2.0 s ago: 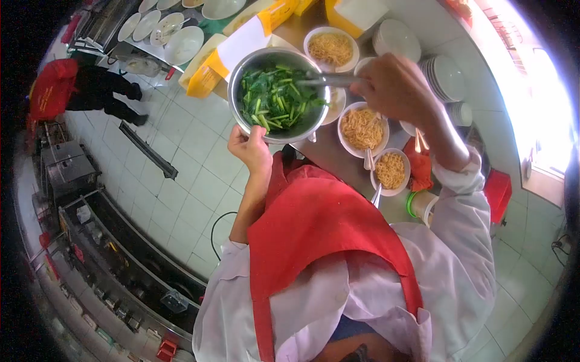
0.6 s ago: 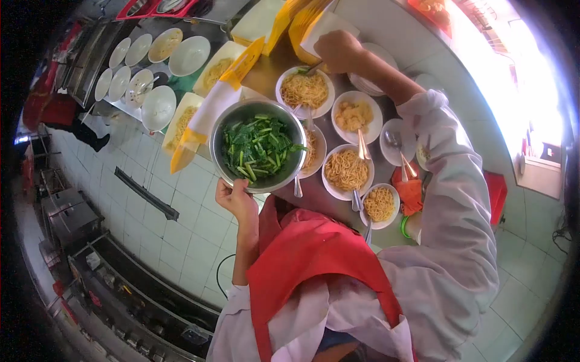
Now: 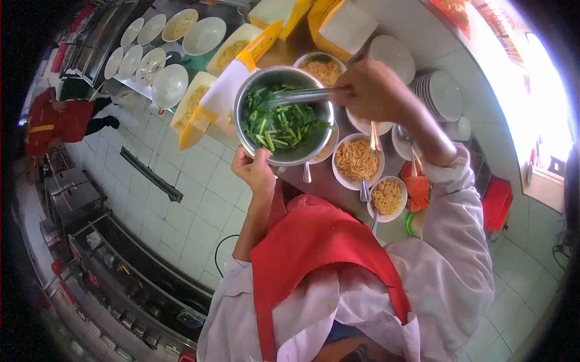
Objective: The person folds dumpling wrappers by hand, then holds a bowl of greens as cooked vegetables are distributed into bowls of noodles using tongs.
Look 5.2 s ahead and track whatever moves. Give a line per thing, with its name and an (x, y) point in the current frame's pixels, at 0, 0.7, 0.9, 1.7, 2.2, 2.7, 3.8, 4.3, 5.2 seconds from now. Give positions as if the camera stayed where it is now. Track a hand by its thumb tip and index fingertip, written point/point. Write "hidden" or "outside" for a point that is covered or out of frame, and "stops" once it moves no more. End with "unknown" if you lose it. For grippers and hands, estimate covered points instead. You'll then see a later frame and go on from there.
steel bowl of greens: (284, 116) (277, 122) (271, 126) (287, 118) (323, 119) (345, 125) (313, 116) (341, 112) (299, 119)
metal tongs: (310, 94) (348, 51) (343, 53) (362, 92) (377, 124) (368, 157) (409, 94) (391, 119) (397, 89)
left hand: (263, 146)/(258, 154) (256, 150)/(251, 155) (251, 155)/(246, 160) (263, 150)/(258, 147) (296, 147)/(289, 153) (321, 151)/(316, 157) (289, 141)/(284, 146) (315, 141)/(309, 140) (277, 150)/(270, 155)
right hand: (339, 92)/(341, 89) (384, 47)/(381, 42) (366, 50)/(363, 47) (394, 92)/(396, 91) (399, 132)/(404, 131) (387, 166)/(388, 164) (428, 102)/(430, 100) (411, 129)/(411, 127) (417, 95)/(419, 93)

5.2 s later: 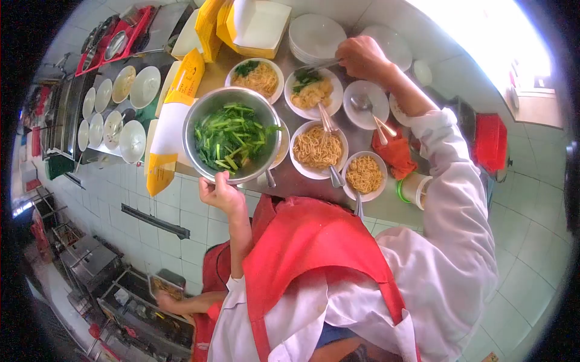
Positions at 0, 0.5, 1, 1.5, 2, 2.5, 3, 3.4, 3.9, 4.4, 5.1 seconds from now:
steel bowl of greens: (232, 135) (241, 131) (244, 130) (246, 130) (249, 130) (253, 122) (252, 127) (282, 129) (248, 147) (234, 161) (223, 163)
metal tongs: (324, 63) (322, 61) (327, 62) (334, 68) (333, 61) (336, 67) (329, 77) (309, 107) (344, 120) (329, 133) (348, 147)
left hand: (222, 171)/(217, 178) (227, 166)/(224, 173) (229, 163)/(225, 172) (231, 161)/(227, 169) (233, 161)/(228, 171) (236, 153)/(230, 160) (234, 159)/(230, 165) (257, 160)/(250, 168) (227, 175)/(222, 183) (217, 193)/(213, 199) (210, 197)/(206, 202)
right hand: (348, 61)/(349, 58) (347, 58)/(346, 56) (352, 60)/(353, 59) (358, 64)/(356, 61) (359, 58)/(358, 54) (363, 69)/(359, 62) (361, 80)/(361, 76) (337, 109)/(337, 106) (381, 117)/(374, 111) (349, 129)/(349, 127) (377, 150)/(379, 148)

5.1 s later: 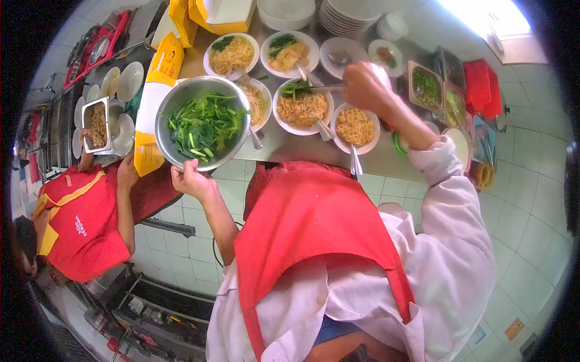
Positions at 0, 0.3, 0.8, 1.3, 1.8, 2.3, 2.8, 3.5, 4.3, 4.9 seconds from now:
steel bowl of greens: (202, 123) (206, 120) (217, 120) (187, 147) (186, 150) (188, 148) (190, 145) (193, 144) (206, 136) (213, 128)
metal tongs: (326, 88) (339, 72) (292, 58) (271, 75) (261, 97) (264, 90) (264, 77) (276, 91) (304, 78) (309, 81)
left hand: (192, 160)/(188, 165) (193, 155)/(189, 161) (200, 156)/(196, 163) (182, 183)/(178, 189) (181, 184)/(178, 191) (185, 182)/(180, 188) (186, 178)/(181, 187) (191, 178)/(185, 182) (199, 169)/(193, 179) (201, 163)/(196, 168)
right hand: (357, 85)/(359, 84) (376, 75)/(376, 74) (323, 57)/(318, 52) (296, 67)/(297, 64) (282, 78)/(278, 77) (283, 67)/(280, 66) (285, 58)/(282, 54) (297, 81)/(302, 78) (326, 75)/(330, 75) (334, 76)/(335, 75)

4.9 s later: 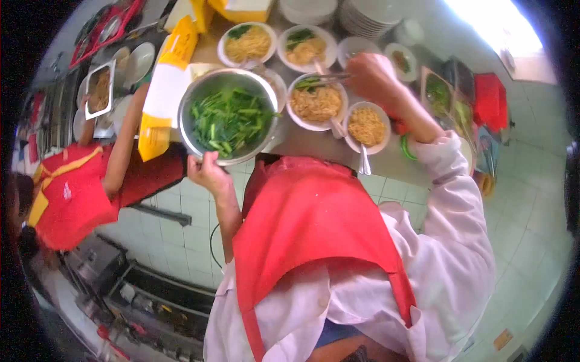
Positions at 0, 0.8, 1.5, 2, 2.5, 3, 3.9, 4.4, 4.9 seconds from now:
steel bowl of greens: (227, 116) (247, 108) (232, 117) (238, 117) (238, 116) (293, 69) outside outside (129, 14)
metal tongs: (330, 78) (287, 78) (326, 68) (328, 70) (353, 60) (327, 82) outside outside (137, 4)
left hand: (212, 150)/(206, 156) (229, 140)/(223, 152) (217, 152)/(211, 161) (217, 150)/(212, 159) (219, 152)/(211, 157) (255, 96)/(249, 101) (135, 11)/(130, 16) (149, 5)/(145, 9) (106, 43)/(100, 48)
right hand: (356, 76)/(356, 75) (324, 69)/(320, 67) (351, 61)/(351, 60) (350, 63)/(353, 61) (377, 73)/(374, 65) (339, 107)/(355, 73) (270, 115)/(285, 108) (263, 119)/(258, 121) (172, 22)/outside

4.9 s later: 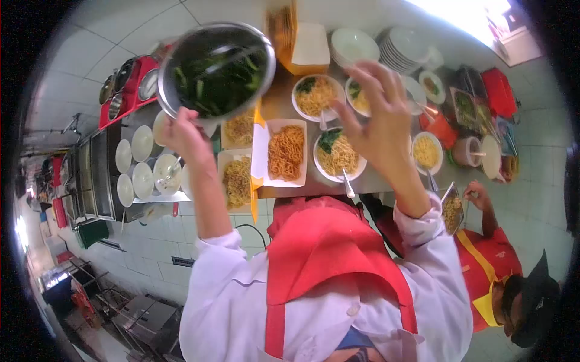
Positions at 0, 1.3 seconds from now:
steel bowl of greens: (217, 72) (297, 125)
metal tongs: (225, 60) (341, 91)
left hand: (189, 108)/(183, 113) (261, 157)/(257, 159)
right hand: (341, 102)/(353, 75) (389, 94)/(380, 85)

